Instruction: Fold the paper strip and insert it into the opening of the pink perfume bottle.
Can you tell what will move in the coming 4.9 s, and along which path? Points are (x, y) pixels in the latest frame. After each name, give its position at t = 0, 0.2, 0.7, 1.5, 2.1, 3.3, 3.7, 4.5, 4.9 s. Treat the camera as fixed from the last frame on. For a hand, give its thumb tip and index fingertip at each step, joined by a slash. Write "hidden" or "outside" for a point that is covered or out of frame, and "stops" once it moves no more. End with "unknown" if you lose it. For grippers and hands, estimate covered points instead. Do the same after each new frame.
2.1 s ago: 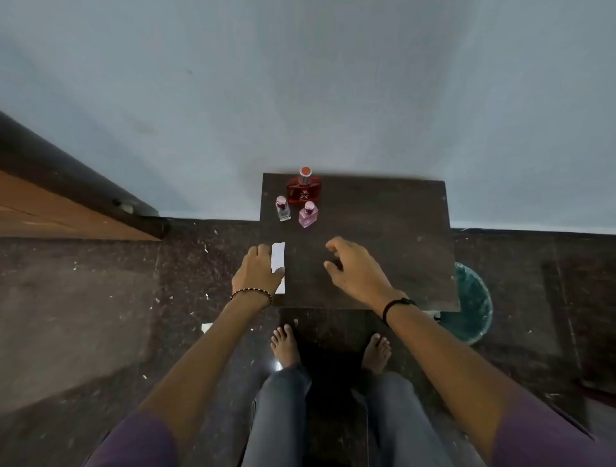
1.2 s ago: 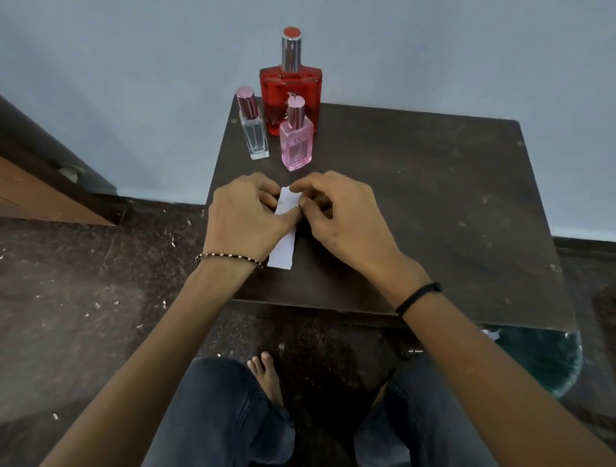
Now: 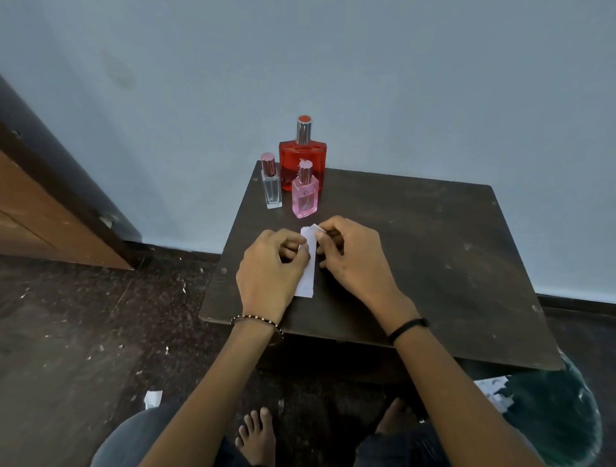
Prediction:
pink perfume bottle: (305, 197) (305, 197) (305, 197) (305, 194) (361, 233) (399, 229) (400, 230) (396, 240) (391, 236)
shiny pink bottle cap: (305, 171) (305, 171) (305, 171) (306, 171) (357, 190) (348, 207) (358, 213) (345, 209) (351, 216)
short folded white paper strip: (311, 233) (315, 228) (322, 227) (326, 219) (329, 213) (359, 205) (368, 211) (361, 211) (366, 217)
left hand: (306, 243)/(306, 244) (306, 243)/(306, 238) (314, 205)/(328, 232) (290, 221)/(298, 222) (315, 199)/(330, 197) (344, 190)/(357, 191) (358, 195)/(367, 195) (346, 197)/(357, 198) (351, 203)/(360, 204)
right hand: (321, 231)/(318, 232) (327, 225)/(324, 229) (330, 230)/(323, 219) (283, 195)/(309, 184) (345, 215)/(350, 210) (370, 223)/(377, 214) (371, 217)/(382, 211) (383, 216)/(382, 178) (369, 227)/(374, 199)

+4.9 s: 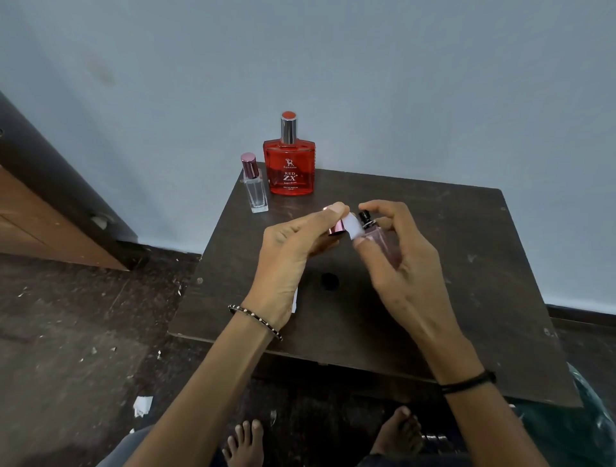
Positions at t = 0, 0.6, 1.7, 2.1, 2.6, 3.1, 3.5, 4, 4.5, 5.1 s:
pink perfume bottle: (382, 246) (364, 252) (383, 252) (383, 240) (379, 238) (377, 242) (390, 230) (404, 197) (376, 182) (364, 192)
shiny pink bottle cap: (335, 224) (334, 225) (330, 213) (360, 212) (349, 207) (349, 206) (374, 187) (411, 155) (387, 150) (370, 163)
short folded white paper strip: (352, 225) (347, 230) (345, 219) (366, 205) (360, 205) (358, 213) (356, 219) (366, 220) (359, 222) (358, 223)
left hand: (335, 210)/(347, 211) (335, 210)/(349, 212) (325, 198)/(336, 204) (352, 205)/(367, 210) (351, 204)/(364, 211) (354, 205)/(364, 215) (339, 197)/(356, 205) (364, 218)/(355, 206) (353, 222)/(356, 213) (357, 222)/(344, 209)
right hand: (356, 237)/(363, 206) (340, 247)/(349, 214) (377, 239)/(372, 218) (382, 222)/(377, 217) (371, 237)/(381, 221) (372, 239)/(380, 229) (399, 228)/(395, 215) (399, 190)/(416, 170) (374, 181)/(389, 161) (360, 191)/(374, 171)

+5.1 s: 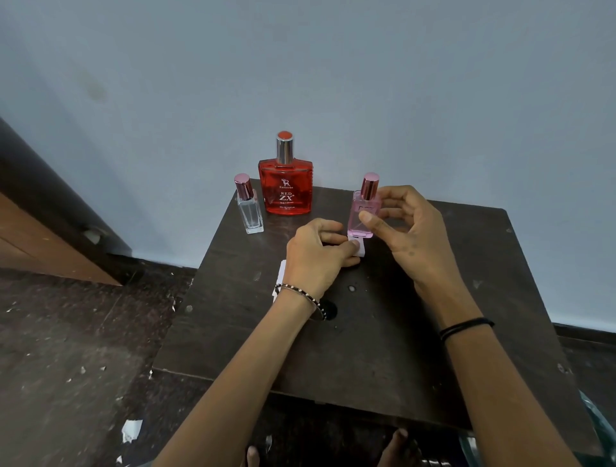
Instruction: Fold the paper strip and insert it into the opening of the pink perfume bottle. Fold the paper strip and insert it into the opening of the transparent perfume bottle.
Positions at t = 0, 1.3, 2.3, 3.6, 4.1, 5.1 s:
stack of white paper strips: (280, 276) (280, 276) (275, 324) (275, 328) (279, 324) (279, 324)
long white paper strip: hidden hidden (301, 306) (305, 280) (319, 265) hidden
left hand: (356, 245)/(343, 230) (291, 249)/(306, 235) (278, 268)/(299, 258) (292, 296)/(298, 265) (290, 229)/(292, 274) (255, 267)/(265, 266)
right hand: (360, 214)/(374, 193) (341, 290)/(353, 272) (297, 315)/(293, 279) (314, 284)/(311, 279) (319, 271)/(320, 253) (219, 211)/(253, 217)

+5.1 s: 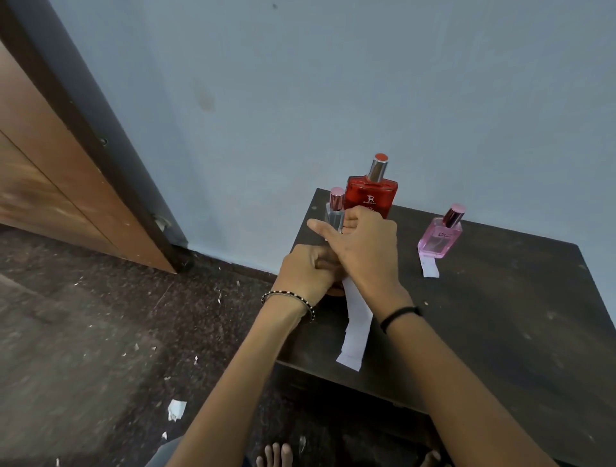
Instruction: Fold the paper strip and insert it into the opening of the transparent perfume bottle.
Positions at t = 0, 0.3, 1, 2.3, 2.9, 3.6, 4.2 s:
transparent perfume bottle: (333, 219) (342, 219) (424, 295) (471, 302) (448, 309) (423, 305) (451, 298)
shiny pink bottle cap: (337, 198) (348, 199) (429, 250) (393, 233) (394, 237) (403, 246) (403, 242)
left hand: (334, 272)/(348, 272) (337, 272)/(353, 274) (418, 234)/(423, 247) (398, 231)/(402, 237) (397, 236)/(399, 240) (410, 245)/(411, 250) (407, 241)/(411, 244)
right hand: (312, 218)/(336, 226) (331, 215)/(344, 219) (422, 282)/(413, 267) (456, 283)/(443, 245) (440, 274)/(436, 244) (399, 296)/(408, 269) (435, 285)/(436, 254)

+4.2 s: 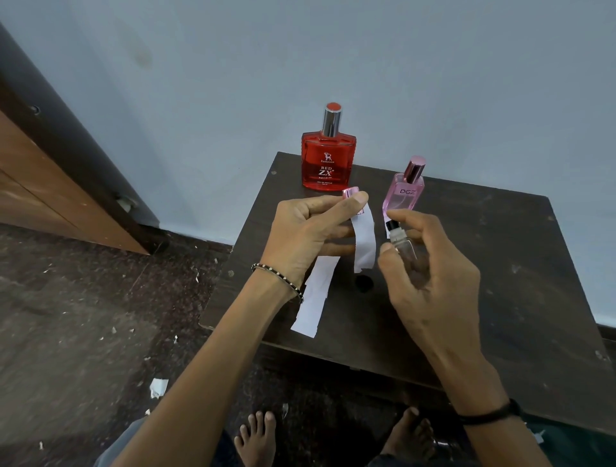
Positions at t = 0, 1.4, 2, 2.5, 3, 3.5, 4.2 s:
transparent perfume bottle: (407, 256) (420, 253) (409, 250) (415, 240) (460, 227) (512, 219) (468, 198)
shiny pink bottle cap: (355, 199) (378, 198) (381, 200) (400, 195) (488, 178) (555, 174) (497, 164)
long white paper strip: (364, 239) (385, 240) (382, 244) (387, 249) (395, 249) (442, 262) (445, 243)
left hand: (360, 198)/(364, 201) (379, 192)/(389, 200) (380, 197)/(389, 209) (382, 185)/(395, 210) (392, 227)/(406, 220) (445, 243)/(448, 238) (443, 230)/(442, 223)
right hand: (386, 243)/(390, 210) (427, 242)/(432, 232) (418, 242)/(416, 230) (437, 240)/(429, 232) (478, 234)/(463, 211) (512, 221)/(517, 198) (469, 200)/(477, 178)

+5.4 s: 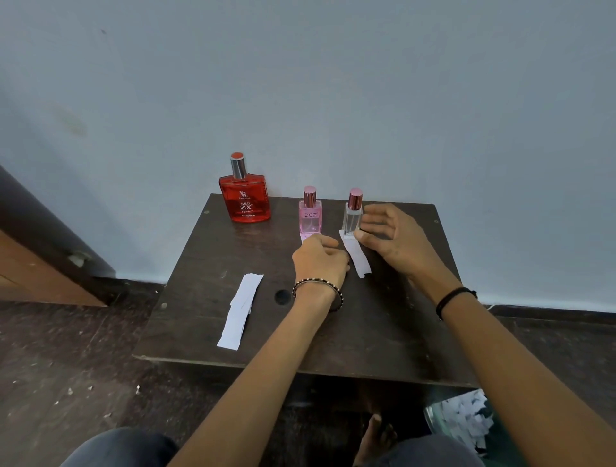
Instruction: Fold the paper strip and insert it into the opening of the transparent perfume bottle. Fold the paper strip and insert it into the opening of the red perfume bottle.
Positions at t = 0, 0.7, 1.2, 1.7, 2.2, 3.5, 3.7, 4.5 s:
stack of white paper strips: (240, 310) (240, 310) (240, 310) (240, 310) (226, 313) (243, 310) stops
short folded white paper strip: hidden hidden hidden hidden (246, 285) (269, 262) (268, 255) (223, 250)
left hand: (338, 258)/(337, 247) (311, 269)/(319, 264) (273, 256)/(279, 253) (240, 255)/(248, 253) (237, 256)/(246, 255) (249, 286)/(256, 266) (248, 263)/(254, 262) (216, 238)/(217, 234)
right hand: (354, 236)/(365, 212) (339, 283)/(336, 261) (300, 292)/(302, 281) (232, 310)/(241, 274) (255, 291)/(246, 277) (278, 261)/(273, 257) (279, 258)/(275, 246) (234, 212)/(277, 178)

